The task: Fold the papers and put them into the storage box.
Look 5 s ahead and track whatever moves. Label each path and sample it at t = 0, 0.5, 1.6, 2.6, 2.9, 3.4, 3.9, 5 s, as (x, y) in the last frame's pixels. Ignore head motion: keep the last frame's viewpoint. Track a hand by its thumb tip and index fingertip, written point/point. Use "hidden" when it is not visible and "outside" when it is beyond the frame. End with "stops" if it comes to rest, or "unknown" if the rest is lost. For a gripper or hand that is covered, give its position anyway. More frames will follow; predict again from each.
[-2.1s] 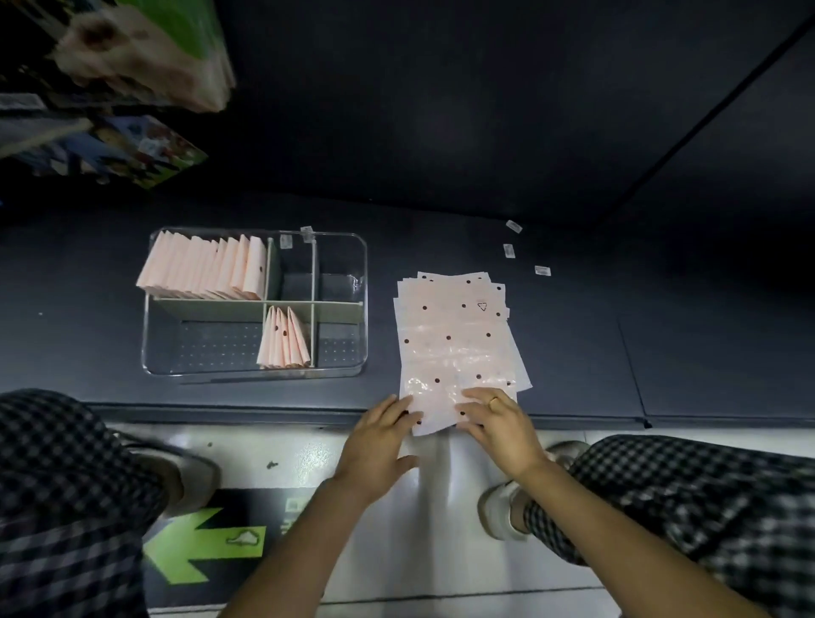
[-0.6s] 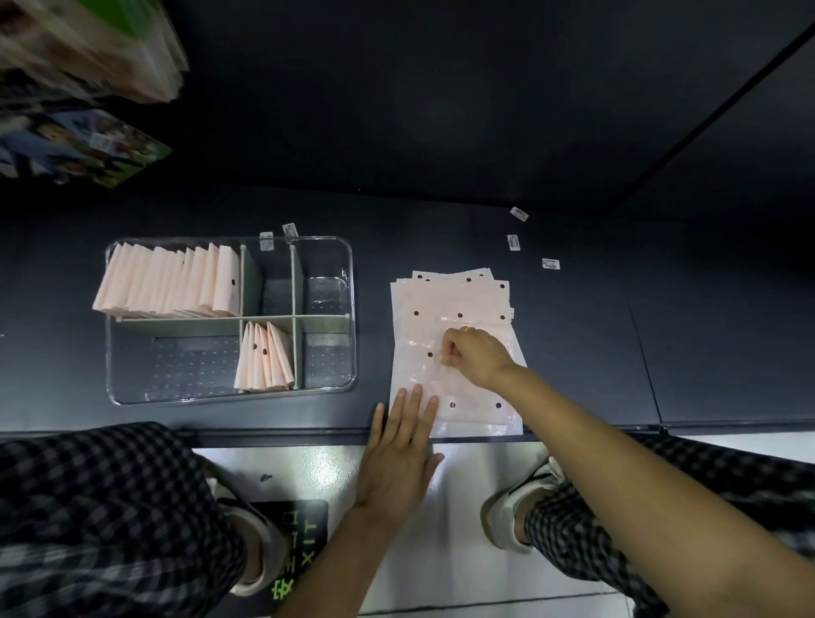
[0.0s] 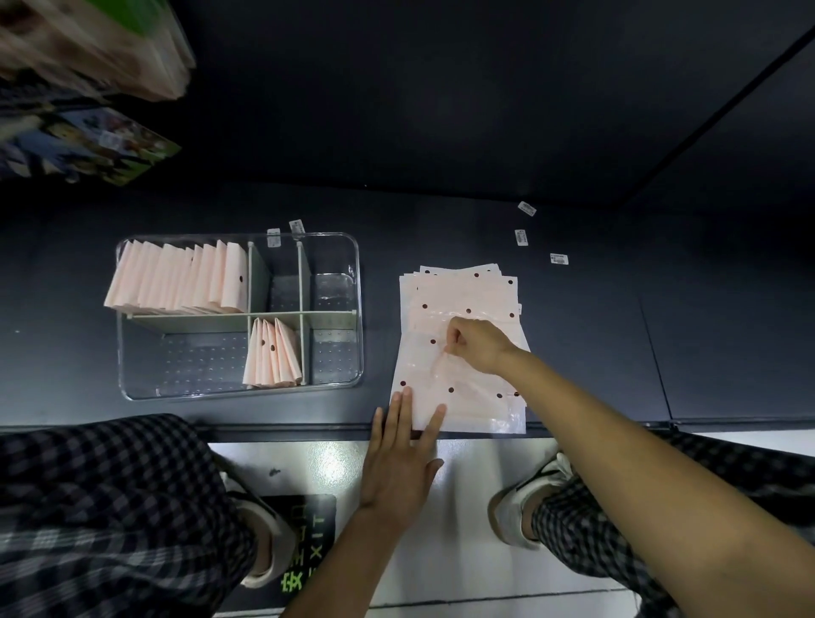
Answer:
pink polka-dot paper: (460, 372) (461, 378) (463, 384) (458, 386) (454, 383) (454, 381) (453, 382) (441, 429)
left hand: (434, 476)/(433, 415) (433, 449)/(440, 401) (434, 438)/(433, 400) (408, 382)/(400, 381) (412, 383)/(401, 362) (461, 445)/(459, 388) (462, 451)/(464, 392) (435, 423)/(451, 412)
right hand: (449, 344)/(454, 347) (437, 435)/(447, 394) (470, 429)/(473, 428) (458, 380)/(467, 384) (461, 358)/(462, 364) (456, 357)/(461, 361) (446, 381)/(458, 370) (460, 407)/(441, 412)

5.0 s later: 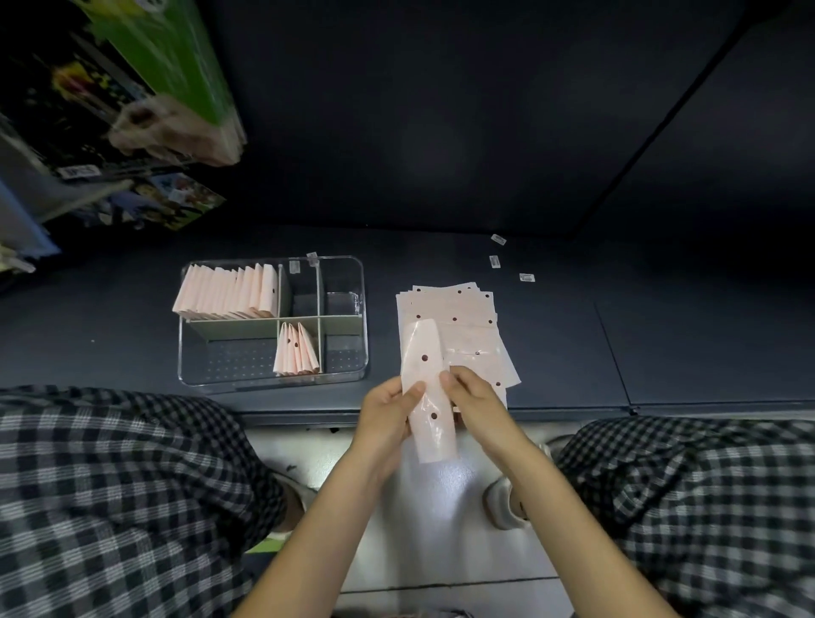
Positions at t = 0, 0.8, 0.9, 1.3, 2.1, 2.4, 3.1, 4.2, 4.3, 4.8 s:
pink polka-dot paper: (428, 389) (448, 392) (448, 412) (442, 406) (450, 369) (408, 342) (342, 332) (306, 341) (305, 345) hidden
left hand: (423, 384)/(435, 375) (422, 377)/(429, 369) (417, 379)/(429, 376) (426, 362)/(444, 374) (431, 382)/(427, 379) (395, 359)/(392, 360) (313, 343)/(314, 335) (293, 356)/(297, 352) (289, 358)/(295, 349) (334, 353)/(337, 346)
right hand: (441, 371)/(428, 377) (454, 378)/(443, 371) (460, 380)/(446, 374) (468, 386)/(442, 377) (455, 334)/(451, 334) (409, 345)/(414, 348) (351, 330)/(354, 338) (303, 339)/(312, 353) (304, 343)/(313, 355) (423, 414)/(434, 375)

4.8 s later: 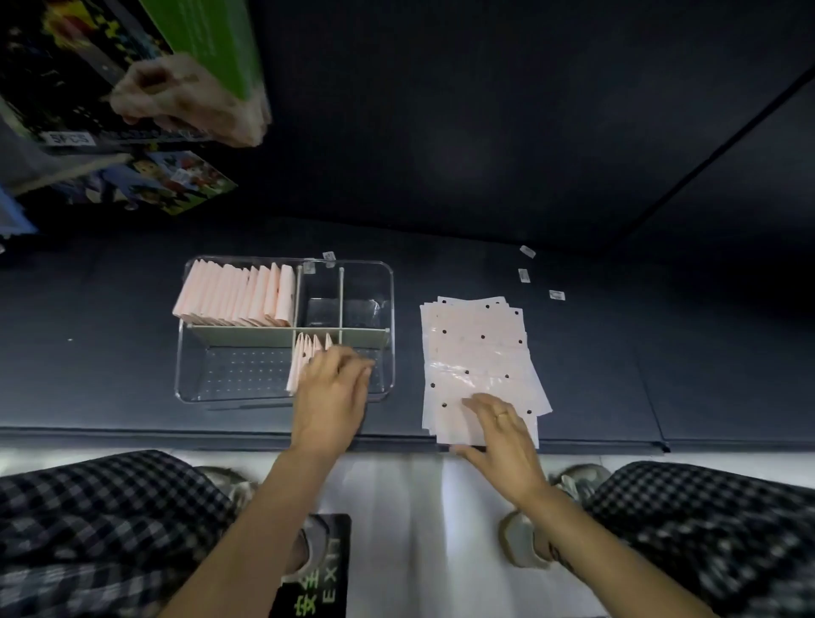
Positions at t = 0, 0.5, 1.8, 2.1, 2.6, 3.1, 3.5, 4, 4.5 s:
pink polka-dot paper: (481, 375) (487, 383) (483, 394) (485, 401) (480, 396) (480, 395) (478, 400) (472, 399) (470, 400)
left hand: (361, 374)/(365, 365) (447, 466)/(451, 423) (481, 427)/(479, 379) (456, 426)/(446, 376) (460, 416)/(444, 374) (455, 413)/(455, 395) (439, 408)/(429, 426) (480, 449)/(467, 404) (490, 456)/(483, 402)
right hand: (452, 445)/(464, 401) (506, 464)/(506, 457) (488, 422)/(490, 399) (533, 421)/(535, 397) (527, 436)/(509, 421) (516, 408)/(513, 410) (490, 381)/(488, 380) (482, 374)/(480, 379) (471, 387)/(469, 369)

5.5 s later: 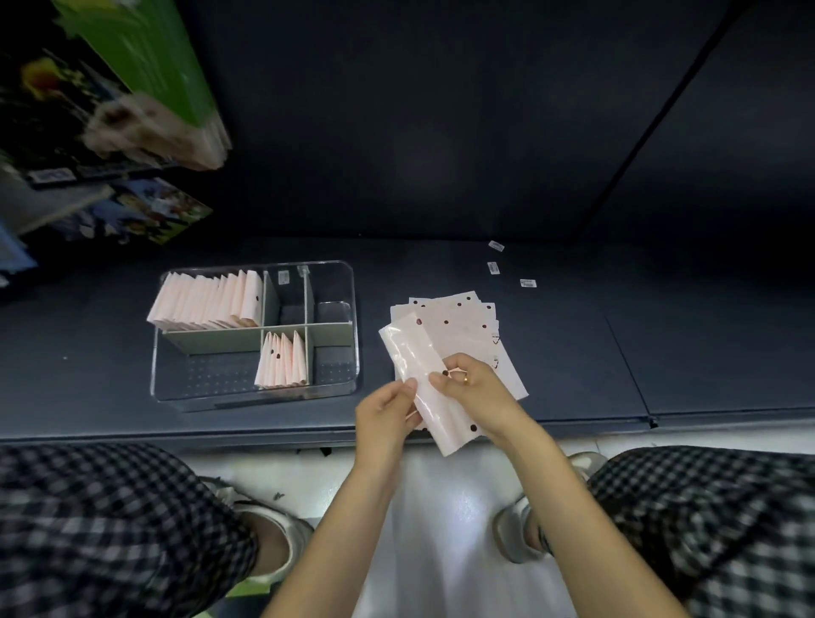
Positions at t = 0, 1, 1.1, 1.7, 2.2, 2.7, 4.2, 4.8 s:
pink polka-dot paper: (428, 385) (425, 405) (423, 404) (416, 396) (402, 395) (379, 363) (293, 346) (294, 347)
left hand: (412, 383)/(428, 388) (391, 376)/(401, 369) (384, 375)/(401, 376) (390, 354)/(404, 372) (391, 371)/(398, 373) (357, 372)/(363, 374) (282, 370)/(279, 377) (288, 366)/(296, 355)
right hand: (428, 373)/(430, 373) (429, 380)/(420, 367) (428, 377)/(421, 369) (439, 369)/(425, 375) (413, 361)/(409, 364) (384, 373)/(385, 384) (296, 351)/(305, 359) (369, 386)/(374, 376)

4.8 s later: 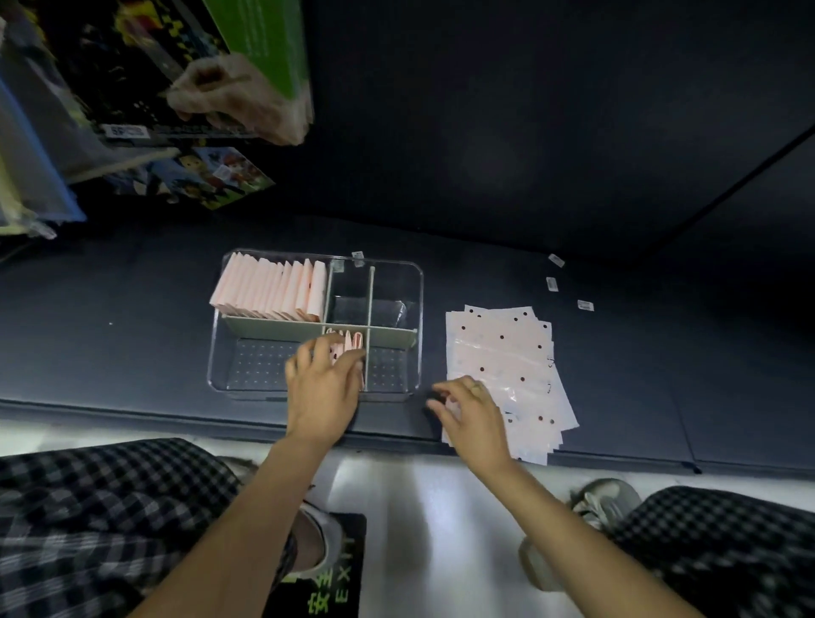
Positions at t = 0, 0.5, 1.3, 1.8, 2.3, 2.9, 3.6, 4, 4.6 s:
pink polka-dot paper: (503, 381) (507, 393) (511, 358) (505, 366) (511, 382) (503, 393) (502, 385) (495, 413) (504, 393)
left hand: (350, 369)/(357, 359) (457, 465)/(463, 419) (490, 418)/(481, 380) (493, 428)/(473, 395) (488, 420)/(483, 376) (488, 419)/(482, 378) (482, 412)/(482, 376) (445, 408)/(450, 407) (480, 406)/(477, 375)
right hand: (429, 401)/(433, 390) (522, 467)/(520, 462) (536, 338)/(525, 341) (532, 340)/(531, 330) (528, 427)/(535, 391) (518, 407)/(521, 404) (520, 402)/(516, 401) (511, 426)/(516, 423) (522, 387)/(548, 401)

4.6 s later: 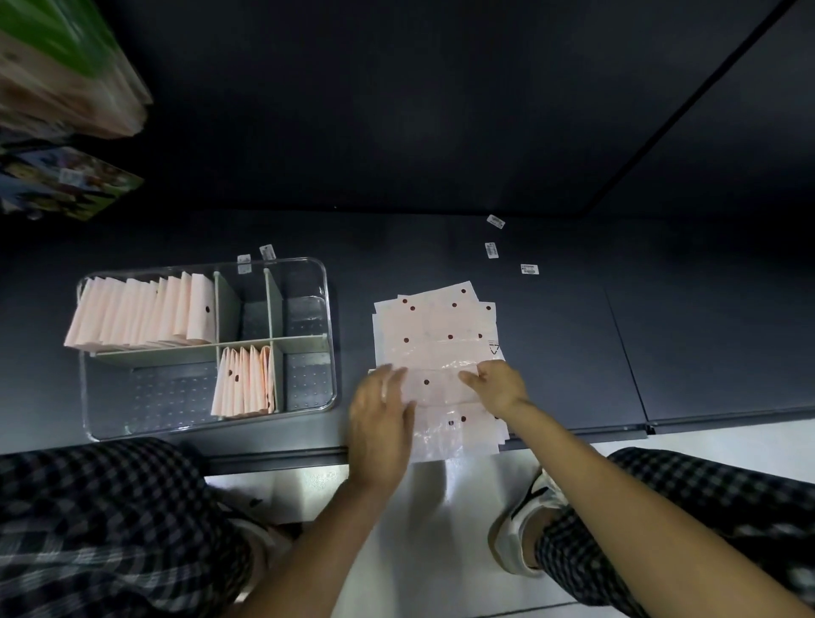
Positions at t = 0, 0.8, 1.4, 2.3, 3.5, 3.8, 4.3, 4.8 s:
pink polka-dot paper: (436, 386) (433, 385) (425, 392) (428, 414) (424, 404) (423, 402) stops
left hand: (410, 404)/(403, 371) (436, 444)/(438, 391) (426, 443)/(427, 393) (411, 443)/(423, 432) (438, 469)/(425, 404) (443, 484)/(438, 411) (440, 505)/(429, 424) (433, 482)/(429, 424)
right hand: (462, 371)/(488, 385) (454, 377)/(460, 361) (457, 392)/(466, 392) (466, 446)/(443, 413) (433, 406)/(436, 406) (419, 385)/(409, 383) (411, 367)/(403, 365) (418, 381)/(421, 370)

